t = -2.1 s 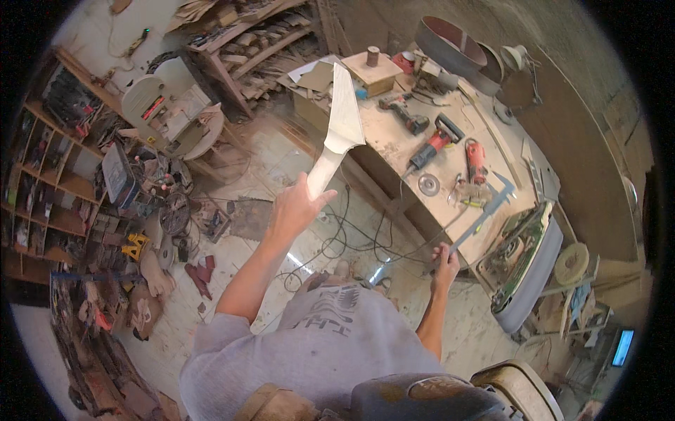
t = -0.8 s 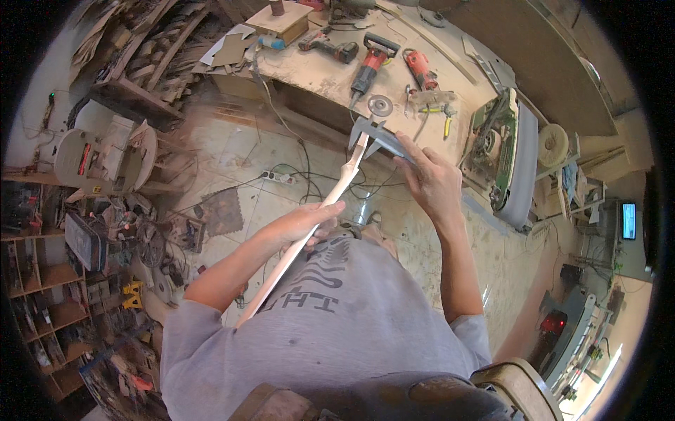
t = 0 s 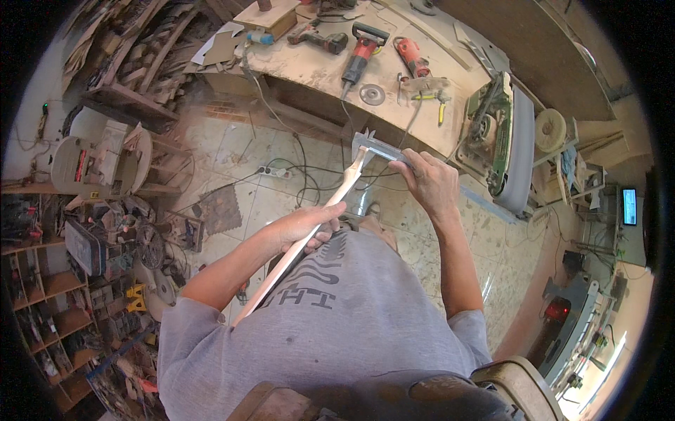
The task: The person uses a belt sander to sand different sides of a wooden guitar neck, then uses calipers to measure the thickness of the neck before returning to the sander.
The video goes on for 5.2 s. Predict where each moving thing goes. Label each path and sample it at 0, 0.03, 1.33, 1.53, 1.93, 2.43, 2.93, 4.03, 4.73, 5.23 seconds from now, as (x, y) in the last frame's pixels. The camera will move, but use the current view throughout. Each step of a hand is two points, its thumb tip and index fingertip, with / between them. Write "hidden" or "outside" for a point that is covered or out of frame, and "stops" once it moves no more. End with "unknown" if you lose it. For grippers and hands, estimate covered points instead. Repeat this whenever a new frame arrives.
pale wooden guitar neck: (314, 224) (315, 224) (323, 221) (324, 221) (326, 191) (331, 188) (335, 192) (336, 209) (336, 202) (340, 196)
long steel calipers: (424, 168) (425, 169) (427, 173) (427, 171) (429, 163) (419, 178) (423, 184) (424, 184) (424, 179) (425, 171)
left hand: (342, 204)/(335, 228) (343, 204)/(335, 229) (346, 201)/(340, 228) (343, 195)/(343, 221) (332, 201)/(316, 190) (337, 197)/(326, 188) (335, 200)/(329, 192) (345, 192)/(333, 207) (348, 183)/(337, 203) (350, 176)/(342, 197)
right hand: (397, 165)/(410, 157) (397, 165)/(410, 158) (399, 168)/(418, 169) (406, 161)/(424, 163) (416, 152)/(427, 130) (406, 166)/(414, 146) (403, 170)/(411, 154) (407, 174)/(415, 159) (407, 166)/(416, 153) (410, 159)/(417, 147)

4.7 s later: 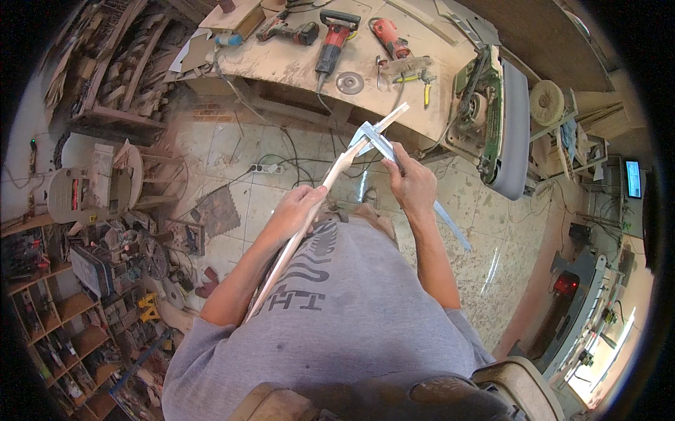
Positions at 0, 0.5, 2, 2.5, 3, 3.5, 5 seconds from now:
pale wooden guitar neck: (314, 208) (317, 202) (314, 114) (321, 58) (419, 148) (501, 262) (542, 267)
long steel calipers: (407, 174) (407, 166) (415, 123) (423, 103) stops
left hand: (323, 187)/(316, 208) (325, 180)/(320, 202) (309, 113)/(323, 125) (305, 41)/(341, 54) (393, 126)/(429, 126) (423, 162)/(434, 167) (465, 169)/(478, 179)
right hand: (387, 161)/(396, 146) (389, 154)/(397, 139) (427, 94)/(429, 94) (359, 161)/(356, 162) (442, 223)/(458, 195) (513, 287)/(521, 279) (556, 241)/(560, 250)

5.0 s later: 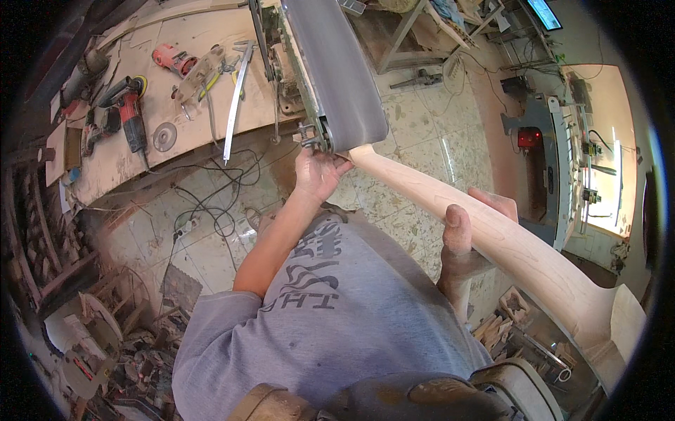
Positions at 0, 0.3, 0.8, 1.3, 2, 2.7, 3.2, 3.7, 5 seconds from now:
pale wooden guitar neck: (464, 210) (466, 205) (464, 202) (463, 205) (473, 191) (478, 185) (473, 188) (416, 187) (169, 230)
left hand: (311, 138)/(336, 134) (316, 138)/(337, 132) (312, 139)/(336, 133) (308, 140)/(333, 135) (315, 138)/(340, 131) (318, 136)/(342, 129) (300, 136)/(333, 133) (276, 169)/(303, 160) (145, 218)/(149, 225)
right hand: (449, 204)/(473, 195) (455, 196)/(476, 188) (455, 192)/(475, 185) (450, 195)/(472, 187) (452, 180)/(480, 177) (443, 167)/(482, 172) (444, 170)/(467, 174) (470, 201)/(467, 178) (265, 251)/(266, 250)

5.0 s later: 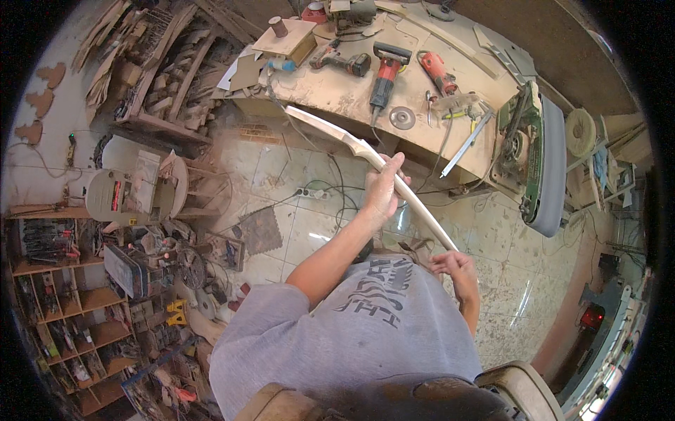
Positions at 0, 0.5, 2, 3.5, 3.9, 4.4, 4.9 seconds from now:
pale wooden guitar neck: (395, 181) (357, 143) (361, 252) (378, 256) stops
long steel calipers: (468, 141) (467, 142) (466, 234) (480, 235) stops
left hand: (398, 156)/(389, 163) (378, 150)/(367, 146) (401, 221)/(388, 236) (417, 230)/(406, 247) (414, 230)/(404, 247) stops
right hand: (449, 254)/(437, 256) (457, 160)/(451, 168) (452, 209)/(463, 184) (458, 214)/(463, 194) (455, 212)/(460, 193) (453, 213)/(458, 197) (454, 215)/(463, 198)

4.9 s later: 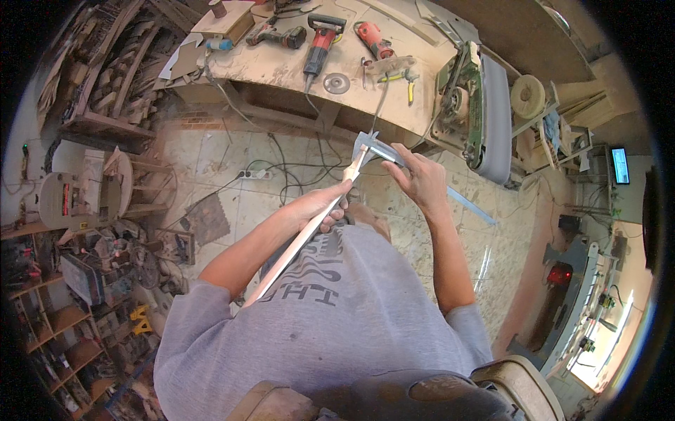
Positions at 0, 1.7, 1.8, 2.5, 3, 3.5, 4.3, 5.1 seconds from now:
pale wooden guitar neck: (316, 219) (326, 193) (326, 193) (325, 196) (326, 192) (326, 185) (292, 157) (366, 70)
long steel calipers: (420, 172) (417, 194) (417, 194) (404, 195) (405, 190) (405, 184) (388, 120) (407, 90)
left hand: (349, 184)/(345, 204) (336, 188)/(330, 184) (336, 188)/(330, 184) (337, 187)/(331, 185) (343, 185)/(332, 182) (344, 180)/(333, 176) (296, 131)/(301, 143) (339, 39)/(359, 41)
right hand: (393, 164)/(400, 147) (391, 175)/(397, 157) (390, 175)/(397, 158) (385, 182)/(392, 166) (386, 177)/(393, 162) (387, 170)/(393, 156) (408, 89)/(407, 89) (352, 201)/(366, 177)

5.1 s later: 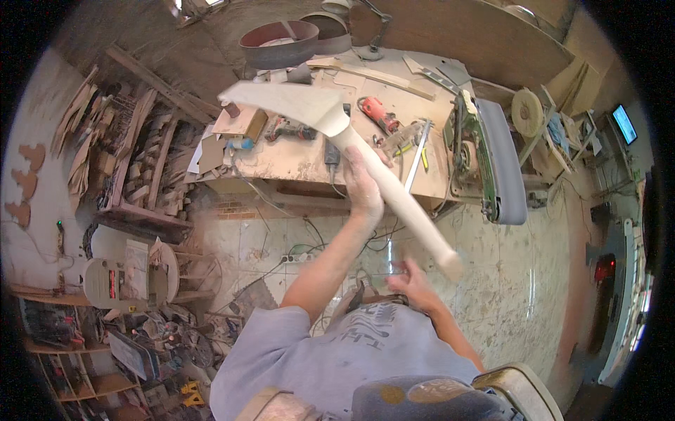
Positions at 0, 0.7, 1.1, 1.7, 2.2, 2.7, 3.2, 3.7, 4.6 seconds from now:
pale wooden guitar neck: (378, 171) (518, 299) (556, 290) (561, 276) (558, 276) (563, 273) (563, 272) (566, 267) (575, 262)
left hand: (348, 149)/(365, 141) (433, 223)/(453, 230) (471, 211)/(486, 214) (478, 216)/(486, 214) (471, 216)/(478, 217) (473, 216)/(484, 216) (473, 216)/(480, 218) (471, 216)/(480, 217) (476, 214)/(486, 215)
right hand: (391, 281)/(399, 255) (525, 317)/(541, 301) (558, 290)/(572, 278) (560, 267)/(578, 254) (558, 262)/(575, 250) (564, 260)/(578, 248) (562, 257)/(578, 245) (563, 256)/(579, 242) (566, 250)/(583, 238)

